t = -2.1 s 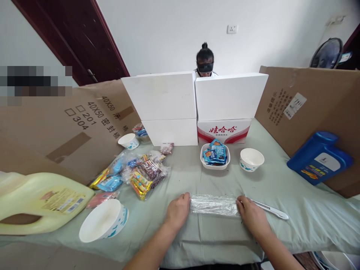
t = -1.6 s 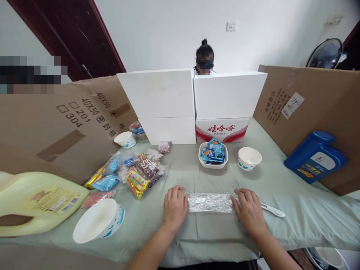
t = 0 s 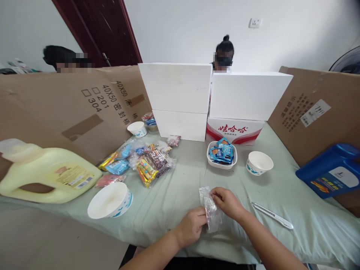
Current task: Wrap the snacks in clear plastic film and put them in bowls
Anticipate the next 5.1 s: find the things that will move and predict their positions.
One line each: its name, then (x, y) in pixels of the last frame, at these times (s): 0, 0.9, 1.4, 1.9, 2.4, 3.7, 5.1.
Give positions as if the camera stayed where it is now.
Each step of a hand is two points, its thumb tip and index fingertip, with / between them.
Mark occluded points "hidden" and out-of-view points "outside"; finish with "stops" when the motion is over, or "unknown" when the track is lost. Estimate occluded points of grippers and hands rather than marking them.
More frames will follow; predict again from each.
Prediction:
clear plastic film sheet: (211, 209) (209, 211) (210, 205) (210, 206) (210, 210) (211, 199) hidden
left hand: (203, 222)/(212, 229) (204, 201)/(210, 202) (199, 196)/(207, 190) (209, 187)/(209, 175) (209, 213)/(212, 215) (204, 201)/(206, 201) (197, 198)/(200, 197)
right hand: (214, 196)/(210, 199) (219, 221)/(213, 200) (205, 240)/(203, 215) (206, 242)/(205, 217) (218, 233)/(212, 230) (217, 191)/(216, 183) (253, 154)/(254, 155)

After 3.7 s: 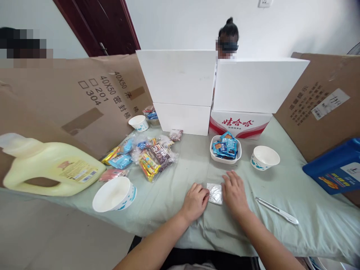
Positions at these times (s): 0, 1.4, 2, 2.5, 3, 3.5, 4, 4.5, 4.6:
clear plastic film wrapper: hidden hidden (164, 157) (185, 153) (220, 189) (218, 189) (218, 189) (219, 190) (212, 187)
dark brown snack packet: (161, 154) (161, 154) (164, 158) (176, 155) (215, 187) stops
white utility knife: (278, 211) (278, 211) (278, 211) (278, 211) (278, 211) (278, 211) (232, 193) (280, 207) (318, 227)
left hand: (207, 195)/(209, 195) (200, 192)/(203, 192) (167, 167)/(163, 148) (172, 155)/(173, 150) (208, 188)/(204, 177) (211, 194)/(217, 189) (209, 193)/(213, 189) (206, 185)/(207, 183) (198, 179)/(195, 178)
right hand: (220, 186)/(219, 178) (258, 148)/(259, 150) unknown

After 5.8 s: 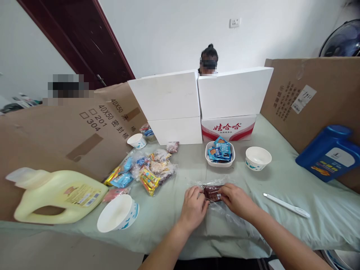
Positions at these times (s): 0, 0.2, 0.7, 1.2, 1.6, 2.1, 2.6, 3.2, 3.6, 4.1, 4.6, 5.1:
clear plastic film wrapper: (224, 205) (224, 208) (229, 207) (227, 207) (223, 207) (214, 210) (213, 197) (213, 203) (214, 205) (211, 197) (211, 195) (217, 197)
dark brown snack packet: (213, 193) (211, 193) (218, 154) (214, 155) (219, 156) stops
left hand: (206, 200)/(206, 200) (206, 198)/(206, 188) (202, 198)/(204, 189) (203, 199)/(204, 191) (204, 200)/(203, 183) (205, 196)/(207, 195) (206, 200)/(206, 188) (192, 214)/(192, 213) (193, 213)/(195, 203) (184, 188)/(184, 190) (189, 181)/(189, 181) (216, 205)/(217, 191)
right hand: (223, 200)/(217, 197) (216, 201)/(210, 187) (219, 163)/(216, 157) (214, 159)/(214, 153) (207, 198)/(204, 197) (213, 213)/(211, 196) (217, 202)/(220, 183) (244, 231)/(238, 231) (245, 227)/(240, 217) (241, 197)/(237, 199) (236, 193)/(236, 184) (243, 190)/(242, 183)

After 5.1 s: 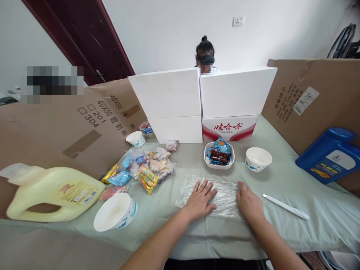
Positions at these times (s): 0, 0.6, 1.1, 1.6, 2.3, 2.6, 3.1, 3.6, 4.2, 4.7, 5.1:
clear plastic film wrapper: (217, 197) (210, 201) (218, 203) (219, 202) (219, 197) (219, 193) (222, 188) (217, 193) (224, 212) (229, 220) (224, 214)
left hand: (215, 205)/(216, 191) (204, 204)/(200, 184) (192, 221)/(195, 211) (184, 214)/(189, 216) (191, 188)/(192, 188) (193, 188)/(193, 183) (216, 214)/(217, 194) (207, 202)/(212, 196) (217, 204)/(219, 194) (227, 234)/(235, 221) (216, 219)/(219, 218)
right hand: (243, 191)/(242, 183) (215, 202)/(216, 185) (242, 225)/(238, 205) (249, 230)/(244, 223) (247, 193)/(246, 194) (245, 192)/(247, 188) (247, 185)/(245, 179) (221, 205)/(219, 188) (248, 241)/(238, 230) (239, 226)/(235, 230) (220, 199)/(222, 201)

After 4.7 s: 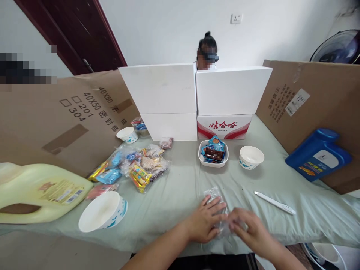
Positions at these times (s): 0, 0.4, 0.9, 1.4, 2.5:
clear plastic film wrapper: (222, 218) (217, 212) (217, 209) (222, 210) (215, 205)
left hand: (219, 230)/(227, 218) (209, 216)/(212, 215) (213, 205)/(216, 203) (215, 206)/(221, 196) (206, 203)/(214, 191)
right hand: (231, 223)/(227, 226) (214, 196)/(215, 198) (221, 201)/(217, 199) (232, 223)/(228, 208) (216, 199)/(215, 200)

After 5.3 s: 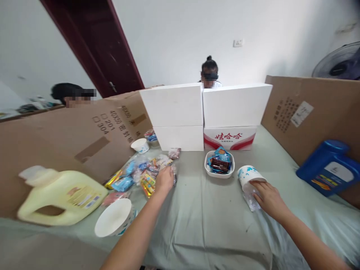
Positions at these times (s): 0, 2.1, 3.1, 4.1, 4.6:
white utility knife: (285, 217) (285, 217) (285, 217) (225, 209) (267, 214)
small white paper bowl with teal pattern: (250, 178) (247, 165) stops
film-wrapped pale yellow snack: (169, 173) (194, 187) (192, 189) (212, 207) (217, 208)
left hand: (172, 171)/(175, 172) (192, 189)/(192, 181) (192, 188)/(193, 181) (208, 206)/(206, 201) (210, 213)/(210, 200)
right hand: (255, 192)/(250, 184) (249, 160)/(249, 157) (240, 166)/(240, 163) (232, 213)/(225, 207) (269, 214)/(266, 211)

